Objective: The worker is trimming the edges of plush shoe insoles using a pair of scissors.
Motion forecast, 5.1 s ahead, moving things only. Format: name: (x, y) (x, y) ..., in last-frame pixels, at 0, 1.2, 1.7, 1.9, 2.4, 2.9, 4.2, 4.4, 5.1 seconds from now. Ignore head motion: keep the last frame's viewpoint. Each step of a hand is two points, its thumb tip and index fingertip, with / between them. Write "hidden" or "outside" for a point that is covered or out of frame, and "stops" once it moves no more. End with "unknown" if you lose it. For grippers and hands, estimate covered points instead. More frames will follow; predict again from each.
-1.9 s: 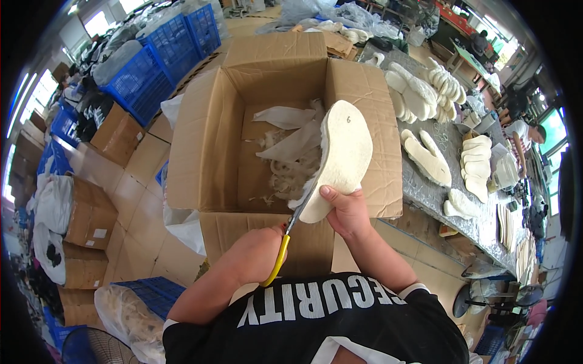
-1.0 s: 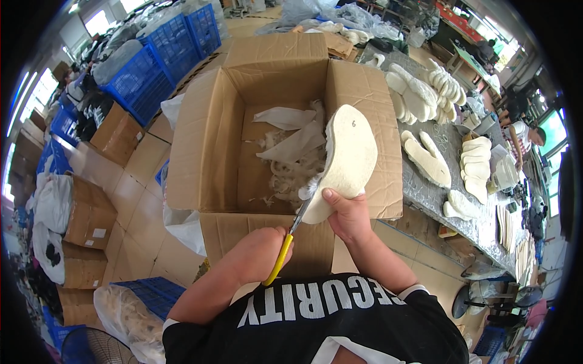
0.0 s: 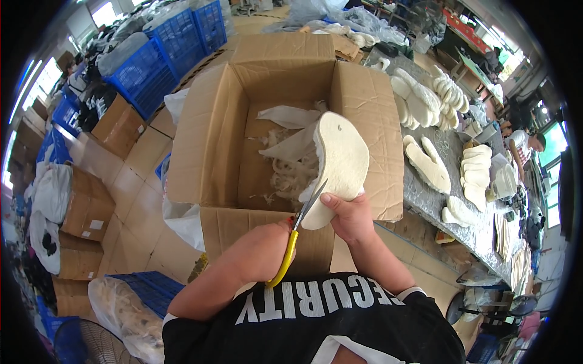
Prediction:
scissors with red and yellow handles: (296, 226) (296, 219) (292, 179) (292, 184) (287, 212) (279, 176) (284, 207) (282, 210) (282, 215)
white plush insole: (339, 169) (356, 168) (348, 170) (340, 176) (366, 166) (386, 190) (383, 183) (382, 192) (382, 201)
left hand: (290, 248)/(285, 240) (299, 242)/(296, 242) (310, 210)/(296, 199) (307, 210)/(292, 201) (286, 229)/(276, 206) (308, 199)/(305, 201) (271, 219)/(271, 190) (266, 218)/(265, 192) (259, 214)/(264, 188)
right hand: (322, 198)/(327, 174) (335, 198)/(343, 173) (338, 197)/(331, 169) (344, 191)/(332, 167) (347, 190)/(352, 163) (352, 193)/(356, 166) (362, 194)/(363, 179) (370, 199)/(368, 190) (382, 201)/(376, 196)

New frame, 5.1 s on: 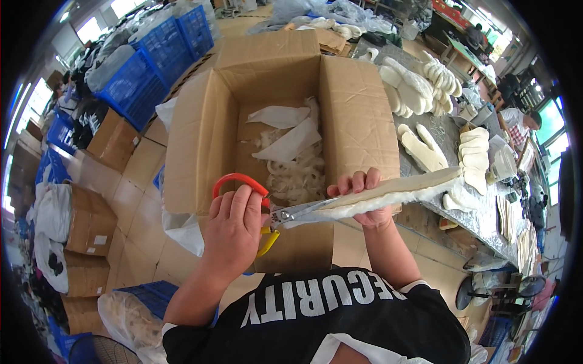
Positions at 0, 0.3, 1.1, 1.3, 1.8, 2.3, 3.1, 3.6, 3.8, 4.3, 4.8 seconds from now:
white plush insole: (378, 196) (373, 194) (374, 197) (370, 199) (369, 200) (366, 198) (354, 191) (353, 190) (349, 189) (345, 187) (339, 184)
left hand: (255, 218)/(257, 192) (260, 216)/(260, 194) (259, 230)/(261, 203) (265, 225)/(264, 202) (257, 237)/(260, 209) (258, 235)/(258, 213) (263, 235)/(262, 211) (259, 239)/(258, 216) (263, 234)/(261, 209) (261, 232)/(259, 215) (260, 224)/(257, 206)
right hand: (378, 196)/(371, 191) (359, 210)/(354, 198) (362, 206)/(354, 197) (355, 210)/(347, 200) (354, 211)/(346, 200) (348, 212)/(341, 200) (328, 215)/(328, 194) (327, 216)/(327, 191) (321, 218)/(323, 191) (321, 217)/(323, 189) (324, 218)/(316, 182)

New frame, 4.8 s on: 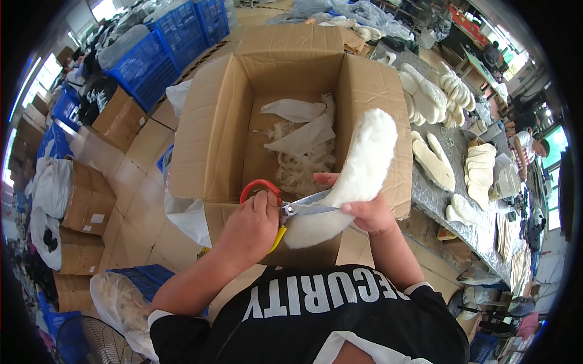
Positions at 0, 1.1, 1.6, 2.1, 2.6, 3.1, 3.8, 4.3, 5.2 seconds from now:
scissors with red and yellow handles: (286, 210) (289, 208) (289, 208) (293, 203) (293, 206) (295, 208) (295, 163) (330, 196) (289, 196)
white plush insole: (355, 184) (358, 194) (359, 195) (357, 194) (360, 196) (360, 204) (363, 206) (371, 208) (365, 195)
left hand: (270, 216)/(269, 197) (270, 214)/(270, 197) (267, 215)/(266, 201) (273, 211)/(273, 193) (273, 216)/(274, 198) (276, 213)/(276, 197) (311, 199)/(298, 181) (319, 206)/(321, 182) (276, 202)/(272, 176)
right hand: (337, 216)/(332, 179) (344, 209)/(350, 184) (341, 208)/(346, 184) (337, 211)/(341, 187) (340, 211)/(343, 189) (337, 219)/(340, 194) (348, 213)/(346, 202) (350, 216)/(337, 189) (360, 205)/(357, 186)

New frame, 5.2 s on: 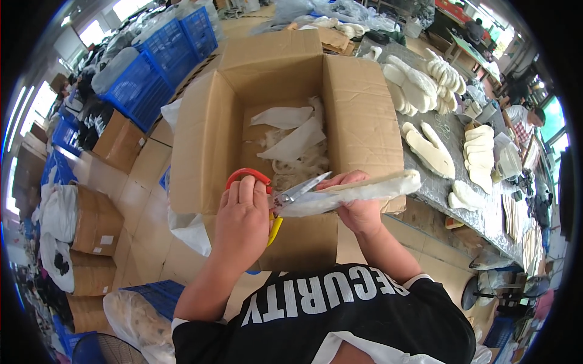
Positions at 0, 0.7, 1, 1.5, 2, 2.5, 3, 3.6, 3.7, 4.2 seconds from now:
scissors with red and yellow handles: (279, 201) (284, 205) (285, 206) (286, 209) (290, 211) (290, 209) (291, 209) (294, 207) (287, 203) (299, 150)
white plush insole: (351, 192) (346, 192) (343, 194) (342, 194) (343, 197) (343, 196) (342, 199) (342, 200) (340, 197) (331, 147)
left hand: (267, 208)/(260, 184) (264, 212)/(261, 193) (266, 216)/(262, 197) (275, 221)/(266, 207) (275, 222)/(270, 209) (274, 219)/(270, 207) (274, 221)/(269, 208) (280, 222)/(274, 206) (277, 218)/(269, 204) (294, 161)/(284, 153)
right hand: (347, 203)/(343, 185) (340, 199)/(335, 179) (340, 198)/(331, 181) (337, 200)/(333, 183) (330, 206)/(335, 185) (328, 207)/(333, 188) (326, 207)/(332, 187) (324, 211)/(330, 189) (327, 205)/(331, 185) (317, 150)/(326, 135)

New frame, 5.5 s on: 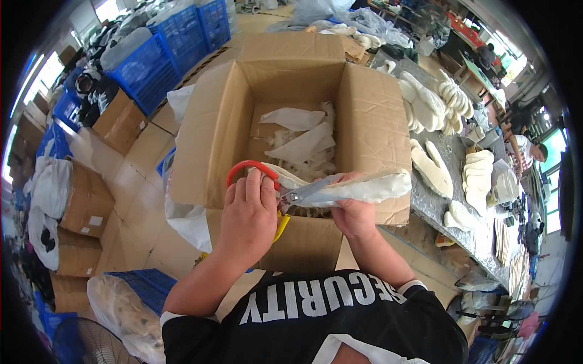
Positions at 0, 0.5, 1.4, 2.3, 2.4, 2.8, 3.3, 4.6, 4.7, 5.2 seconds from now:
white plush insole: (337, 191) (336, 197) (334, 200) (328, 194) (327, 196) (327, 196) (327, 195) (317, 194) stops
left hand: (270, 201)/(264, 180) (272, 200)/(268, 181) (275, 212)/(273, 196) (277, 213)/(274, 197) (275, 210)/(271, 192) (273, 199)/(267, 184) (273, 202)/(268, 189) (271, 205)/(267, 194) (271, 209)/(266, 197) (271, 206)/(266, 189)
right hand: (341, 201)/(341, 183) (343, 207)/(341, 188) (330, 209)/(336, 189) (337, 197)/(334, 178) (336, 197)/(333, 178) (335, 199)/(331, 178) (333, 196)/(329, 178) (316, 198)/(323, 176) (316, 198)/(322, 177) (310, 202)/(314, 180)

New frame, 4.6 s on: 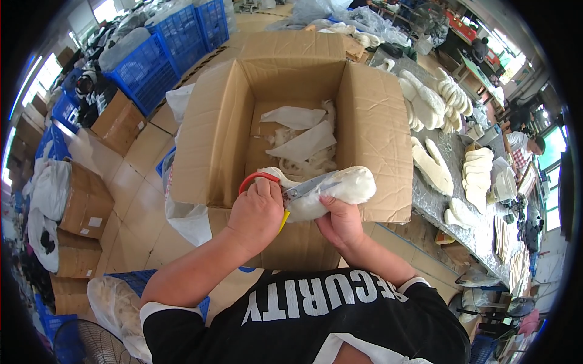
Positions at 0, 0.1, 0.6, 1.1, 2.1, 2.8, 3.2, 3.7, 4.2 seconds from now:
scissors with red and yellow handles: (289, 194) (288, 196) (289, 194) (259, 143) (280, 149) (406, 164) (442, 194) (435, 199) (434, 217)
white plush insole: (321, 193) (320, 194) (317, 194) (324, 167) (348, 189) (430, 192) (453, 203) (454, 202) (469, 210)
left hand: (274, 203)/(270, 193) (274, 208)/(269, 196) (274, 205)/(269, 187) (279, 158)/(270, 165) (303, 147)/(308, 152) (420, 183)/(415, 180) (440, 203)/(443, 191) (436, 211)/(435, 194) (424, 221)/(431, 203)
right hand: (320, 197)/(326, 175) (320, 197)/(325, 176) (313, 200)/(317, 178) (330, 172)/(332, 159) (380, 214)/(375, 218) (434, 202)/(440, 172) (461, 182)/(429, 190) (449, 211)/(444, 195) (463, 214)/(461, 206)

